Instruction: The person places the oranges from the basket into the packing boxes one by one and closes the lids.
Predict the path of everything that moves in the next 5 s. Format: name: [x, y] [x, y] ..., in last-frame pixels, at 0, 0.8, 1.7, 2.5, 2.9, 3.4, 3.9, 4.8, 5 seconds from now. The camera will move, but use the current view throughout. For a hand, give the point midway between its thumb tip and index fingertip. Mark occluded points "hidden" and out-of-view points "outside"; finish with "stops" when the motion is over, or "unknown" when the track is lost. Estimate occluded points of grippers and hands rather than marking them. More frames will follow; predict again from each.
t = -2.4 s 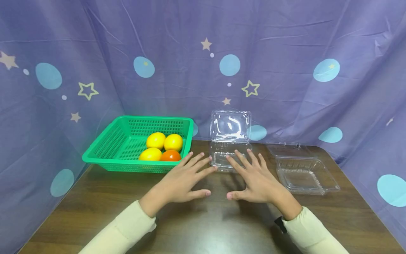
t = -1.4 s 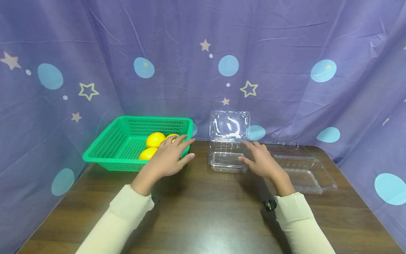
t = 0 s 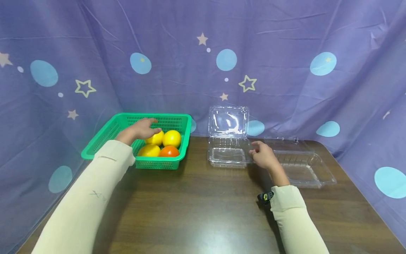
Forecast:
yellow orange: [155, 137] [156, 136] [156, 137] [156, 130] [164, 127] [187, 122] [209, 129] [222, 143] [222, 145]
left hand: [155, 126] [154, 133] [156, 136] [157, 130] [167, 126] [190, 123] [212, 130] [224, 144] [225, 146]

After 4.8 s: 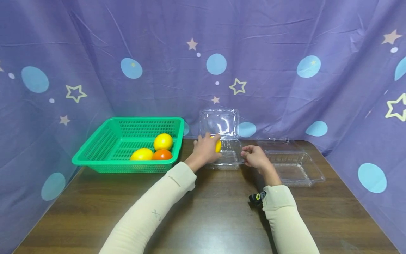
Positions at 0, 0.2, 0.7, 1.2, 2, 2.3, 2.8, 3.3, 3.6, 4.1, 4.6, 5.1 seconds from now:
left hand: [217, 146] [218, 147] [217, 150] [216, 149] [207, 144] [199, 142] [177, 135] [164, 134] [164, 134] [164, 136] [166, 138] [165, 139]

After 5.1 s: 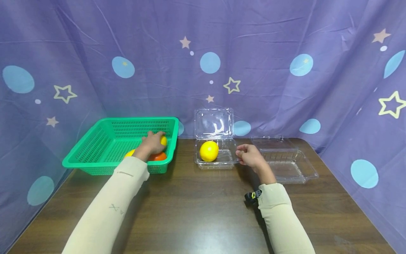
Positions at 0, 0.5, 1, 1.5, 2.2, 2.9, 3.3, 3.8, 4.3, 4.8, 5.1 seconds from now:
yellow orange: [160, 142] [159, 142] [159, 140] [157, 136] [159, 124] [181, 123] [196, 127] [214, 134] [225, 141] [228, 146] [228, 147]
left hand: [159, 139] [158, 139] [160, 138] [159, 134] [161, 122] [184, 122] [200, 127] [218, 134] [228, 142] [230, 146] [230, 148]

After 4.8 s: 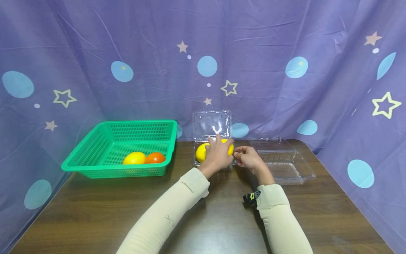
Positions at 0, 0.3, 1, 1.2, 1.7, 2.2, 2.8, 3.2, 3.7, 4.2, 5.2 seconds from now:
left hand: [228, 148] [228, 149] [230, 150] [229, 149] [225, 155] [222, 146] [206, 130] [195, 126] [191, 127] [192, 127] [191, 119]

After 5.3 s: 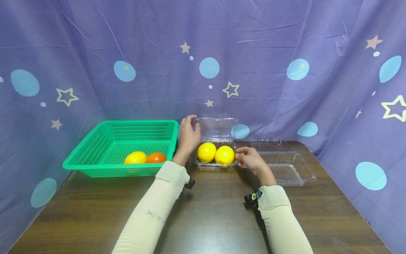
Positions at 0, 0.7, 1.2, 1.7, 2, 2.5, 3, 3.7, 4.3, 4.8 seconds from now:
left hand: [192, 120] [193, 126] [193, 133] [193, 137] [194, 141] [194, 148] [192, 155] [192, 161] stops
right hand: [232, 154] [231, 154] [232, 151] [234, 139] [231, 142] [235, 152] [233, 158] [232, 164] stops

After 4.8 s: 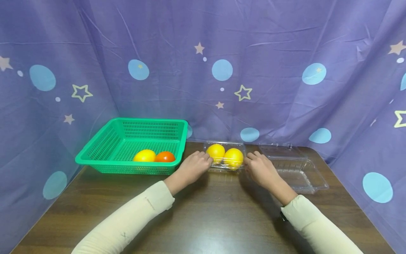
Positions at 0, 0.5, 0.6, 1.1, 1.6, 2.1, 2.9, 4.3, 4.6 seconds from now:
yellow orange: [216, 153] [216, 153] [216, 153] [216, 153] [216, 153] [216, 153] [216, 153] [216, 145] [216, 145]
yellow orange: [233, 158] [233, 158] [233, 158] [233, 158] [233, 158] [233, 158] [233, 158] [232, 149] [232, 148]
clear plastic clamshell box: [225, 156] [225, 156] [225, 156] [225, 156] [225, 156] [225, 156] [225, 156] [223, 147] [223, 147]
left hand: [202, 162] [201, 161] [201, 161] [202, 161] [202, 162] [202, 162] [207, 159] [207, 150] [207, 148]
right hand: [242, 166] [242, 167] [242, 167] [243, 167] [242, 167] [242, 167] [235, 162] [231, 152] [231, 151]

